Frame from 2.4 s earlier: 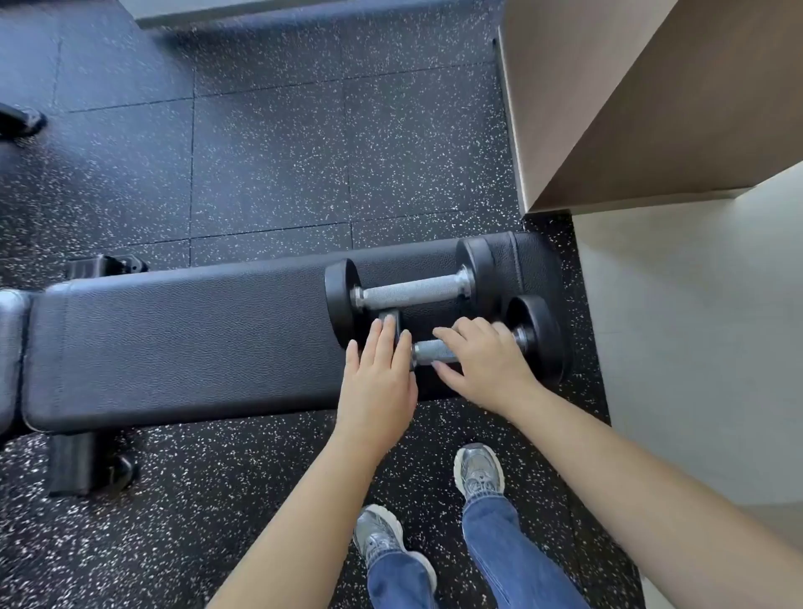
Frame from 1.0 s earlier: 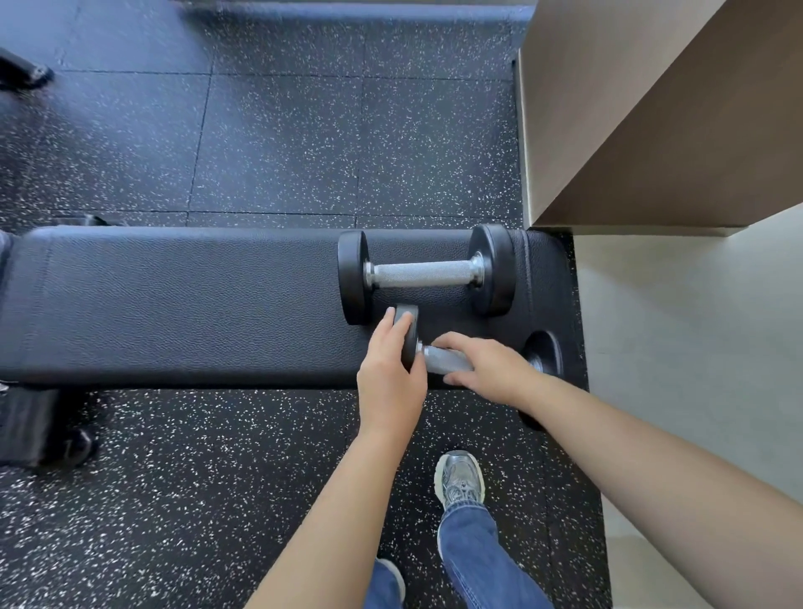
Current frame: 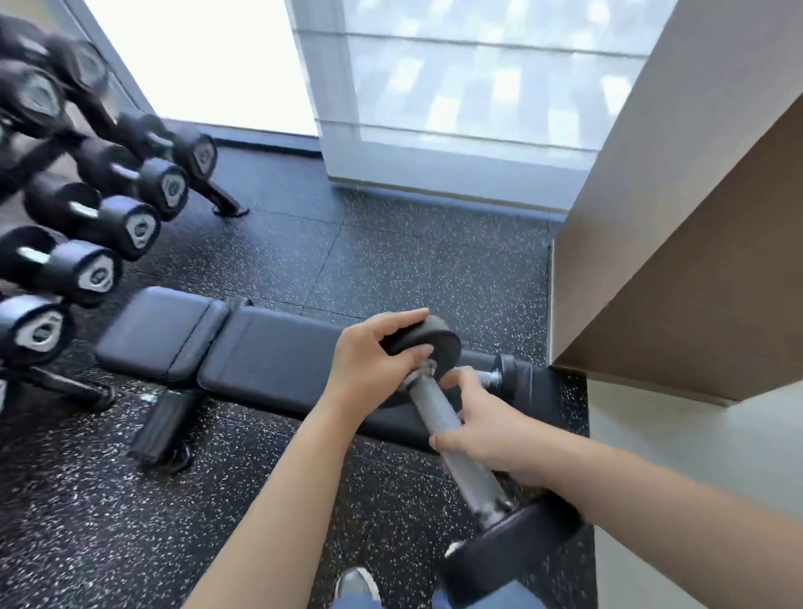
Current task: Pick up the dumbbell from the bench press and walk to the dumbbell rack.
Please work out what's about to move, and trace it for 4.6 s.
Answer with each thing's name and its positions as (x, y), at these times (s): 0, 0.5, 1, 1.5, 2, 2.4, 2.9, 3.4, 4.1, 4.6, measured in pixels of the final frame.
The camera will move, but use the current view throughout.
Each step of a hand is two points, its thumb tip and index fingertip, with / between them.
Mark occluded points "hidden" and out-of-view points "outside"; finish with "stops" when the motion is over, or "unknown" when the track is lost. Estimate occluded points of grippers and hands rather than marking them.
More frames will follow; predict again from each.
small black dumbbell with chrome handle: (457, 442) (341, 405) hidden hidden outside outside outside outside outside outside
left hand: (431, 349)/(430, 305) (263, 237)/(224, 135) unknown
right hand: (426, 434)/(435, 387) (309, 389)/(302, 300) unknown

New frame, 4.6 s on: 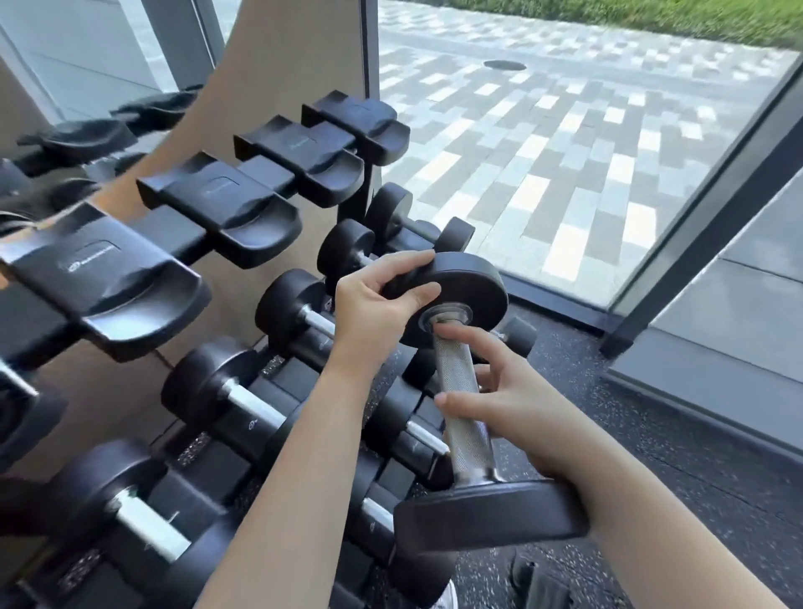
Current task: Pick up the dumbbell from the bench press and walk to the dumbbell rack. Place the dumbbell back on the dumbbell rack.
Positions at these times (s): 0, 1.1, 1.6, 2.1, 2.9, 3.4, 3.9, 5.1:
small black dumbbell with chrome handle: (460, 399) (473, 469) (632, 295) (694, 225) (589, 166) (566, 148) (577, 125) (462, 107)
left hand: (438, 290)/(438, 252) (456, 338)/(455, 302) (607, 218)/(616, 190) (676, 160)/(691, 131) (566, 120)/(571, 96) (540, 110)/(543, 87) (540, 98)/(544, 76) (429, 78)/(423, 58)
right hand: (432, 399)/(427, 328) (440, 464)/(441, 387) (611, 294)/(611, 241) (676, 221)/(671, 180) (575, 166)/(571, 130) (556, 146)/(546, 119) (569, 127)/(555, 103) (456, 109)/(437, 88)

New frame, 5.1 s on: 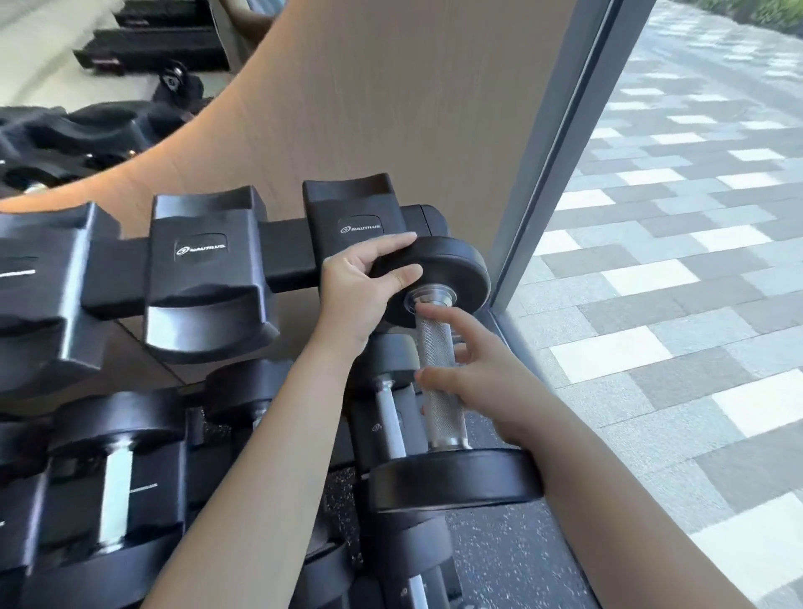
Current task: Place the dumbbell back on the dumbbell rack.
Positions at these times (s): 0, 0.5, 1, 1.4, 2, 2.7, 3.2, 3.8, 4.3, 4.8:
small black dumbbell with chrome handle: (439, 373) (386, 260) (375, 224) (364, 213) (362, 209) (359, 210) (360, 209) (365, 211) (369, 210) (362, 212)
left hand: (419, 269)/(415, 231) (350, 230)/(350, 197) (366, 256)/(366, 228) (357, 259)/(357, 225) (358, 260)/(356, 228) (349, 258)/(351, 230) (368, 266)/(361, 229) (350, 274)/(353, 244) (391, 254)/(387, 227) (343, 281)/(342, 250)
right hand: (416, 371)/(410, 304) (367, 258)/(356, 208) (357, 221)/(347, 175) (345, 220)/(339, 182) (383, 246)/(380, 225) (394, 265)/(392, 233) (391, 262)/(387, 229) (381, 261)/(370, 231) (415, 265)/(414, 238) (391, 263)/(385, 231)

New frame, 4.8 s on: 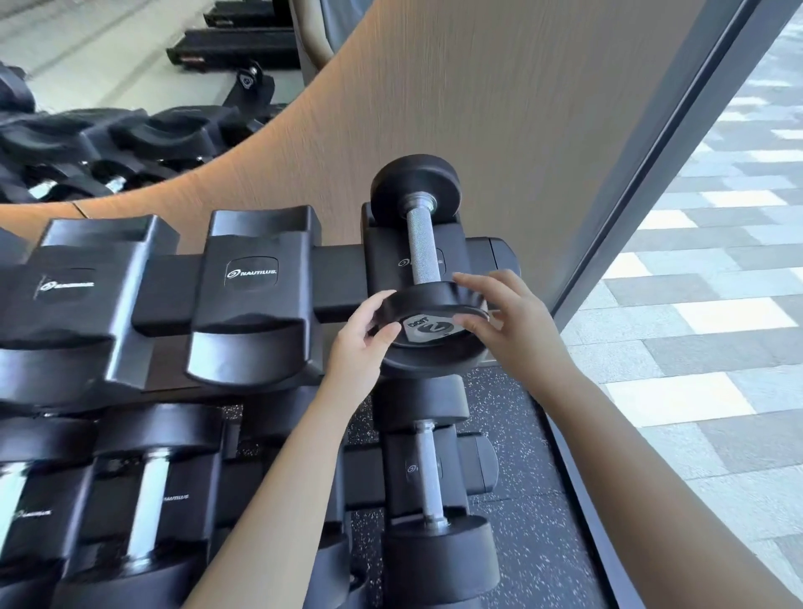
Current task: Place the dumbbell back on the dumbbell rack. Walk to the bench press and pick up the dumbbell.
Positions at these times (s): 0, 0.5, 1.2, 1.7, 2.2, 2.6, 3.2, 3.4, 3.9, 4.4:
left hand: (396, 326)/(398, 291) (409, 322)/(409, 278) (409, 312)/(406, 278) (422, 310)/(416, 279) (420, 313)/(417, 278) (391, 353)/(387, 314) (403, 543)/(388, 494) outside/(395, 576) outside unknown
right hand: (454, 316)/(450, 277) (473, 315)/(465, 287) (464, 322)/(470, 296) (473, 323)/(479, 298) (472, 320)/(478, 295) (475, 349)/(482, 302) (459, 531)/(454, 476) outside/(460, 544) outside unknown

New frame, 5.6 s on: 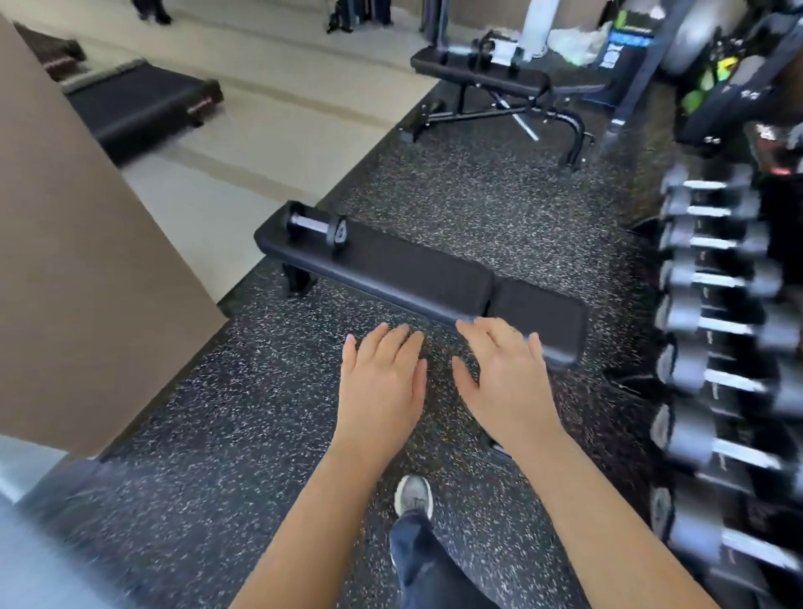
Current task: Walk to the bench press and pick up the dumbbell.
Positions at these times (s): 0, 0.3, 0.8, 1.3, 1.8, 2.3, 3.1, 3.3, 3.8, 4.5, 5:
left hand: (417, 366)/(414, 337) (385, 266)/(383, 248) (338, 228)/(339, 212) (260, 151)/(260, 140) (264, 123)/(265, 114) (277, 164)/(276, 158) (294, 213)/(292, 205) (296, 215)/(295, 203) (296, 213)/(295, 194) (297, 214)/(296, 196) (298, 192)/(302, 176)
right hand: (458, 357)/(461, 324) (435, 249)/(434, 224) (392, 214)/(392, 196) (295, 141)/(297, 128) (298, 122)/(299, 111) (303, 169)/(306, 161) (303, 221)/(303, 216) (307, 225)/(303, 218) (311, 228)/(301, 217) (313, 225)/(300, 216) (307, 210)/(293, 189)

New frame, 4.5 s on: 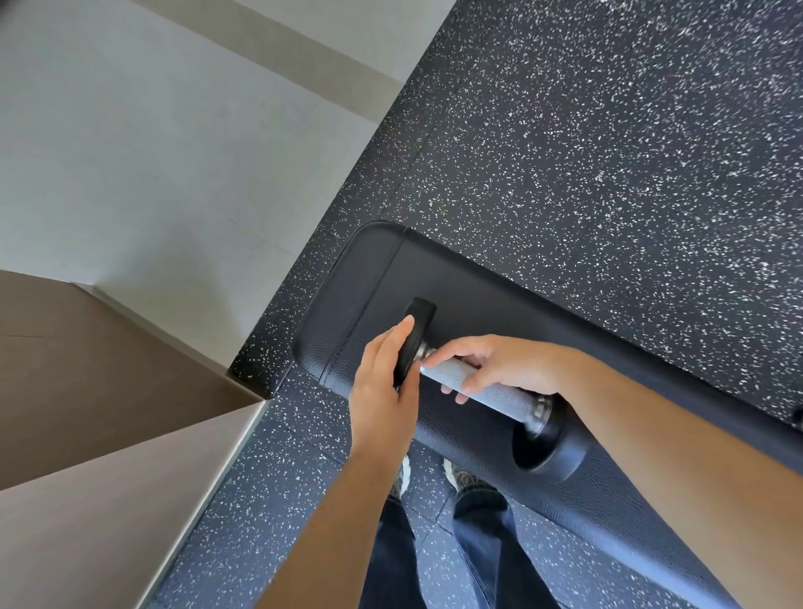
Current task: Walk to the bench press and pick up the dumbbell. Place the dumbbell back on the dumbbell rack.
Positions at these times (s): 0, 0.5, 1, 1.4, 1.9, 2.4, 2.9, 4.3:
small black dumbbell with chrome handle: (483, 387) (503, 423) hidden hidden hidden hidden hidden hidden
left hand: (415, 361)/(416, 315) (441, 349)/(462, 297) unknown
right hand: (466, 390)/(425, 367) (475, 428)/(431, 374) unknown

